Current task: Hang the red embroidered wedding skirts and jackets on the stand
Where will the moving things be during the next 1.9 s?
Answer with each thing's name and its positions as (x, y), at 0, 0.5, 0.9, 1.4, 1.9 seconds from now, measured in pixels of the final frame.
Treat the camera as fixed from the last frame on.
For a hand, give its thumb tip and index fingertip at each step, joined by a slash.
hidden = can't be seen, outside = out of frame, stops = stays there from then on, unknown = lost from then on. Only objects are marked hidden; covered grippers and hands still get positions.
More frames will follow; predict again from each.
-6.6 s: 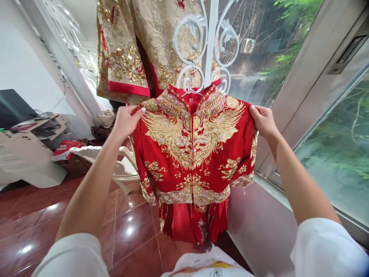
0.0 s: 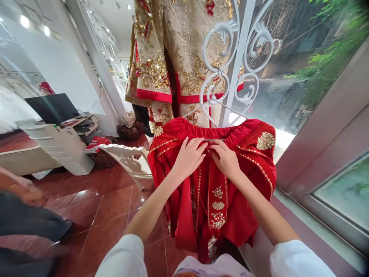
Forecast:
red pleated skirt with gold embroidery: (209, 189) (210, 178) (208, 186) (210, 184) (207, 183)
left hand: (204, 154)/(208, 146) (200, 211)/(196, 204) (207, 163)/(207, 159) (197, 165)/(197, 168) (188, 166)/(185, 166)
right hand: (213, 152)/(208, 150) (217, 192)/(222, 193) (208, 169)/(205, 165) (204, 170)/(200, 173) (214, 196)/(213, 198)

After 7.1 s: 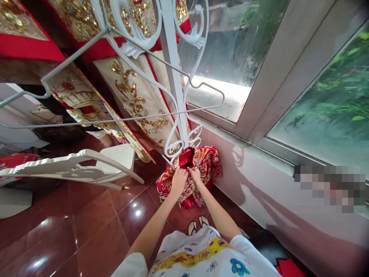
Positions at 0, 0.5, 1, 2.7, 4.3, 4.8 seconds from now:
red jacket with multicolored embroidery: (190, 174) (191, 175) (192, 177) (220, 185) hidden outside
left hand: (185, 175)/(188, 174) (185, 174)/(188, 175) (167, 182)/(167, 182) (153, 182)/(157, 182) outside unknown
right hand: (188, 166)/(187, 171) (190, 171)/(190, 175) (209, 194)/(208, 197) (237, 182)/(242, 187) unknown

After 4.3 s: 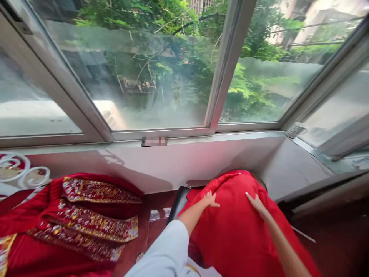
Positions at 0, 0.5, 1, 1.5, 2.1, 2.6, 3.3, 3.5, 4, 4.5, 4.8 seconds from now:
red jacket with multicolored embroidery: (239, 227) (223, 204) (178, 205) hidden hidden hidden hidden hidden hidden hidden hidden

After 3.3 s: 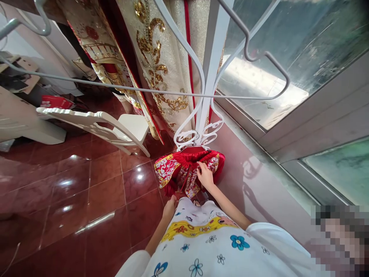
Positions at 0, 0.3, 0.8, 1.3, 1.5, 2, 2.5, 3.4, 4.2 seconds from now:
red skirt with multicolored embroidered panels: (190, 173) (190, 172) (190, 172) (187, 172) (187, 171) (188, 173) (191, 174) (175, 170) (170, 150)
white wire hanger: (147, 50) (147, 50) (147, 50) (147, 50) (147, 50) (147, 50) (147, 50) outside (333, 66)
red and black hanger: hidden hidden hidden hidden hidden hidden (192, 151) (189, 148) (165, 4)
left hand: (180, 199)/(178, 201) (190, 176)/(192, 170) (188, 199)/(194, 197) unknown
right hand: (198, 170)/(196, 163) (198, 171)/(197, 166) (208, 176)/(205, 170) (207, 178)/(202, 173) (206, 180)/(202, 176) (192, 186)/(194, 192) (192, 184)/(197, 191) unknown

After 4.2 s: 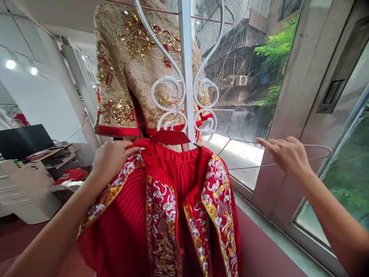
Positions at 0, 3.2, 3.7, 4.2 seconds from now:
red skirt with multicolored embroidered panels: (167, 215) outside outside outside
white wire hanger: (248, 154) (233, 171) stops
right hand: (271, 145)/(259, 142) (258, 237)/(238, 223) (237, 220)/(232, 223) (214, 186)/(215, 188)

